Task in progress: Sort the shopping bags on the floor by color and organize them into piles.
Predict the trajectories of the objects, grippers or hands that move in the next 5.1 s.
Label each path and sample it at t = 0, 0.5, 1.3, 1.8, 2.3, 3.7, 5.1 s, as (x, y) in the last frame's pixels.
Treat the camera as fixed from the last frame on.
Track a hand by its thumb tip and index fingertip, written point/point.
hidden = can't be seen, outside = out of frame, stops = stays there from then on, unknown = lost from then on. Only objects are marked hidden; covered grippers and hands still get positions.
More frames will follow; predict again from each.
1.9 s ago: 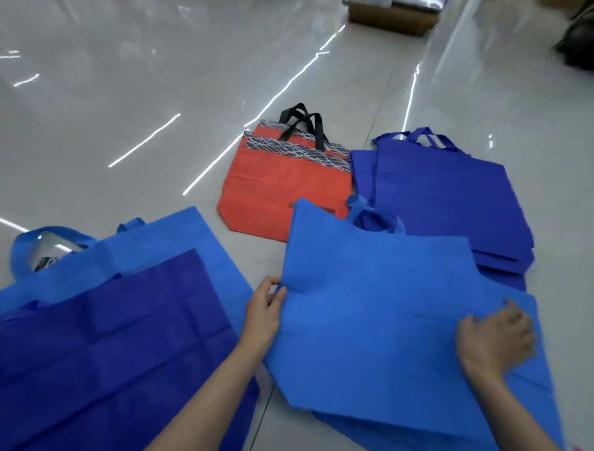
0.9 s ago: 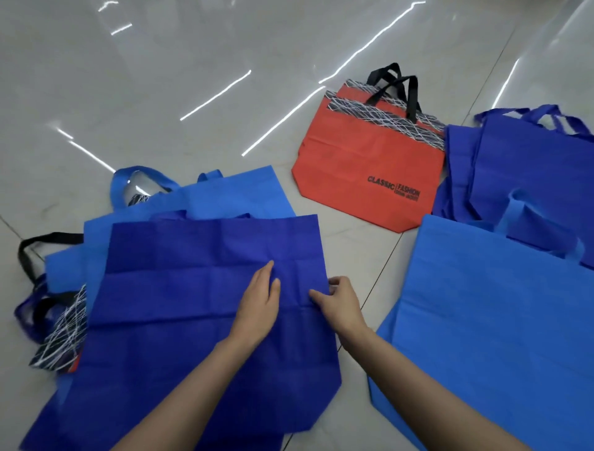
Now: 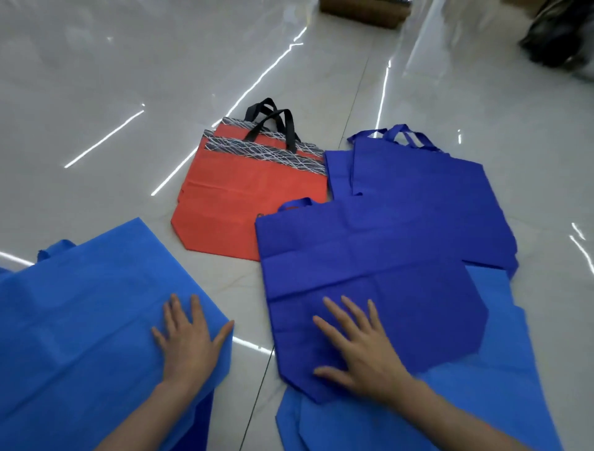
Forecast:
dark blue shopping bag: (367, 284) (415, 221) (436, 215) stops
light blue shopping bag: (93, 335) (93, 335) (88, 390) (138, 373) (363, 362) (360, 384) (360, 384)
red shopping bag with black handles: outside outside outside outside outside (14, 422) (237, 206)
left hand: (230, 320)/(190, 294) (238, 315)/(201, 289) (116, 357)/(92, 336) (2, 383)/outside (248, 304)/(244, 315) (174, 388)/(185, 365) (170, 384)/(172, 349)
right hand: (316, 361)/(322, 313) (369, 257)/(381, 241) (223, 310)/(227, 316) (268, 311)/(260, 310) (470, 344)/(481, 346) (184, 315)/(185, 322) (157, 330)/(167, 339)

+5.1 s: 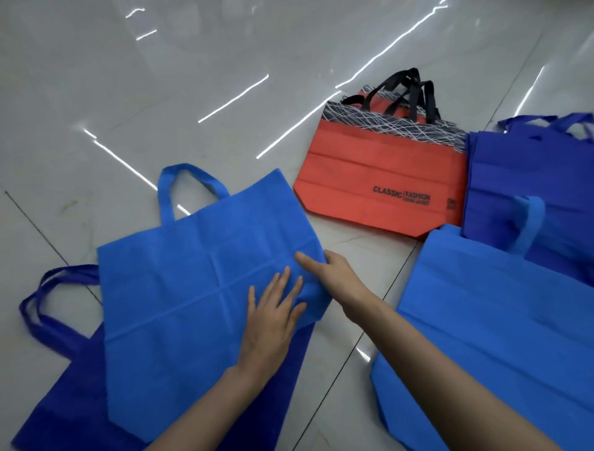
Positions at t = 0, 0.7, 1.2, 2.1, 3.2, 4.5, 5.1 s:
light blue shopping bag: (209, 293) (363, 271) (489, 302) (548, 403) (514, 336) stops
dark blue shopping bag: (158, 428) (158, 428) (158, 428) (158, 428) (185, 341) (569, 202) (569, 202)
pile of red shopping bags: (445, 177) (445, 177) (445, 177) (445, 177) (445, 177) (445, 177) (392, 152)
left hand: (301, 299)/(300, 276) (264, 267)/(252, 283) (363, 274)/(365, 270) (428, 328)/(426, 297) (250, 313)/(207, 280) (364, 166)/(363, 156) (347, 142)/(334, 145)
right hand: (296, 255)/(300, 265) (454, 296)/(453, 284) outside (476, 334)/(476, 309) (288, 268)/(289, 271) (538, 176)/(549, 166) (435, 168)/(457, 168)

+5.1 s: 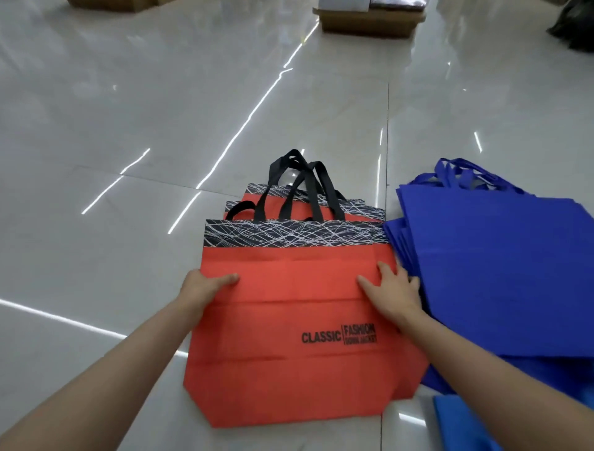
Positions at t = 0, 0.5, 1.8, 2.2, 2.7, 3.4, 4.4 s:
red shopping bag with black handles: (292, 321) (251, 381) outside outside (216, 446) (322, 345) (322, 345)
light blue shopping bag: (483, 432) (483, 432) (483, 432) (483, 432) (483, 432) (483, 432) outside
pile of red shopping bags: (302, 307) (254, 360) outside outside (215, 447) (322, 344) (322, 344)
pile of light blue shopping bags: (473, 428) (473, 428) (473, 428) (473, 428) (473, 428) (473, 428) outside
left hand: (241, 275)/(227, 277) (190, 337)/(184, 323) outside outside outside outside/(348, 435) outside
right hand: (359, 274)/(381, 259) (328, 328)/(350, 294) (237, 291)/(255, 258) (209, 300)/(239, 320) (319, 348)/(359, 326) (433, 429)/(422, 389) outside

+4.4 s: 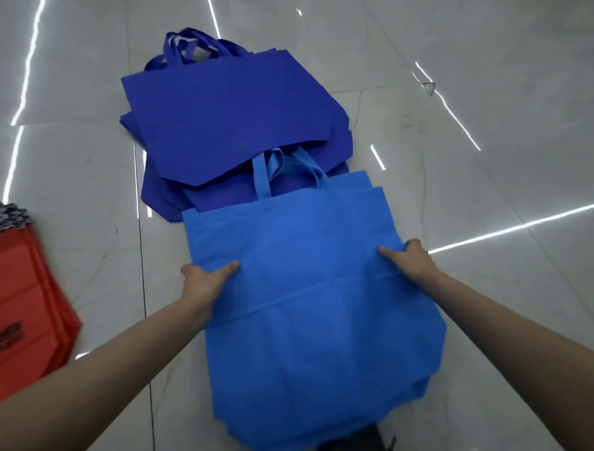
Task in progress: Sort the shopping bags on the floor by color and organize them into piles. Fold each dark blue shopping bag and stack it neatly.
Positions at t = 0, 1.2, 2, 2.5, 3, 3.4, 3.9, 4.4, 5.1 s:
light blue shopping bag: (320, 307) (387, 297) (433, 293) (480, 283) (442, 249) stops
dark blue shopping bag: (227, 112) (242, 128) (224, 118) (229, 115) (229, 115) (231, 114) (231, 124) (234, 133) (242, 189)
pile of light blue shopping bags: (320, 312) (387, 296) (433, 293) (476, 283) (436, 250) stops
pile of dark blue shopping bags: (237, 130) (244, 145) (249, 140) (254, 136) (254, 136) (257, 138) (249, 147) (237, 167) (243, 216)
left hand: (238, 257)/(206, 261) (330, 207)/(306, 162) (297, 201)/(285, 157) (308, 208)/(294, 172) (256, 161)/(235, 141) (189, 154)/(147, 154) (182, 151)/(135, 163) (168, 159)/(132, 161) (138, 181)/(133, 200)
right hand: (378, 246)/(402, 245) (444, 231)/(463, 237) (467, 217)/(487, 197) (351, 216)/(355, 195) (346, 164)/(356, 148) (319, 136)/(336, 120) (323, 137)/(345, 131) (311, 152)/(323, 157) (330, 178)/(344, 187)

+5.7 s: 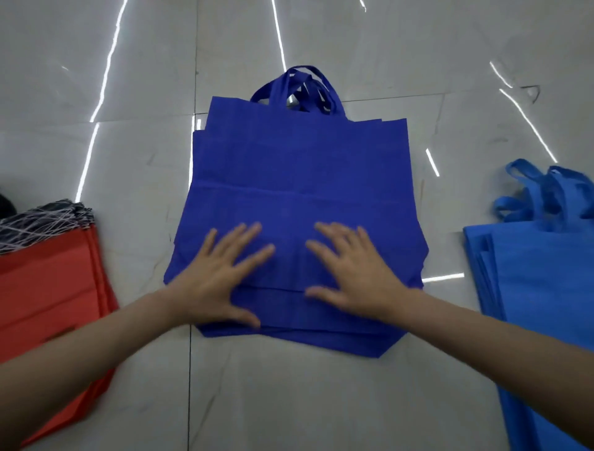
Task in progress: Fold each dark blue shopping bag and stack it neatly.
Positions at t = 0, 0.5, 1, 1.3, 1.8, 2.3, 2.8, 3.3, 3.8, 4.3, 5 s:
dark blue shopping bag: (302, 200) (299, 195) (307, 197) (304, 211) (304, 224) (310, 217) (315, 197) (312, 251) (314, 272) (307, 221) (303, 264)
pile of dark blue shopping bags: (299, 223) (295, 215) (297, 211) (292, 219) (287, 223) (283, 221) (264, 190) stops
left hand: (264, 318)/(272, 242) (236, 314)/(245, 263) (280, 316)/(293, 259) (277, 318)/(298, 272) (283, 321)/(287, 267) (256, 318)/(260, 285) (273, 279)/(278, 245) (208, 353)/(242, 301) (190, 316)/(210, 288) (166, 240)/(175, 258) (194, 266)/(179, 303)
right hand: (307, 289)/(313, 248) (305, 311)/(298, 261) (297, 136)/(306, 113) (284, 128)/(304, 142) (286, 248)/(290, 218) (304, 322)/(307, 283) (335, 288)/(319, 255) (355, 328)/(312, 299) (442, 359)/(401, 313) (422, 246)/(413, 254) (340, 267)/(352, 241)

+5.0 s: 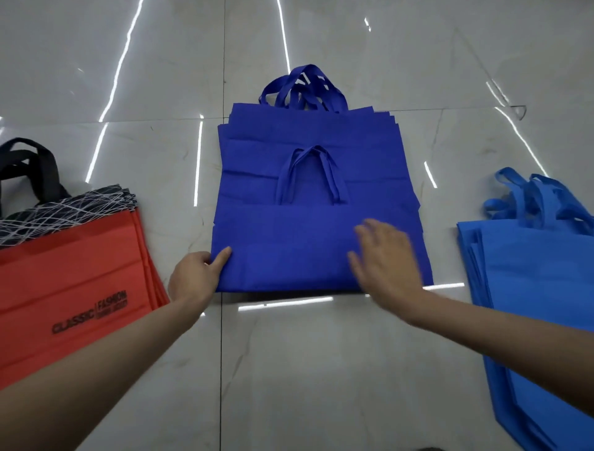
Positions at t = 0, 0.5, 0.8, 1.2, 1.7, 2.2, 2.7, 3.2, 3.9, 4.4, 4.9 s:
dark blue shopping bag: (320, 246) (324, 270) (324, 270) (313, 284) (307, 301) (308, 298) (309, 298) (310, 300) (408, 310) (425, 288) (420, 294)
left hand: (227, 245)/(214, 275) (232, 270)/(220, 279) (232, 271)/(218, 280) (221, 264)/(205, 272) (281, 291)/(280, 260) (281, 273)/(268, 238) (263, 257)/(252, 240) (268, 297)/(278, 288) (357, 287)/(359, 295) (388, 265)/(380, 267) (381, 268)/(377, 256)
right hand: (353, 248)/(363, 227) (267, 283)/(267, 260) (334, 274)/(336, 246) (384, 251)/(399, 243) (336, 220)/(344, 208) (316, 288)/(309, 263) (309, 328)/(305, 313) (329, 358)/(331, 320) (415, 350)/(405, 346) (440, 329)/(429, 335) (420, 318)/(453, 305)

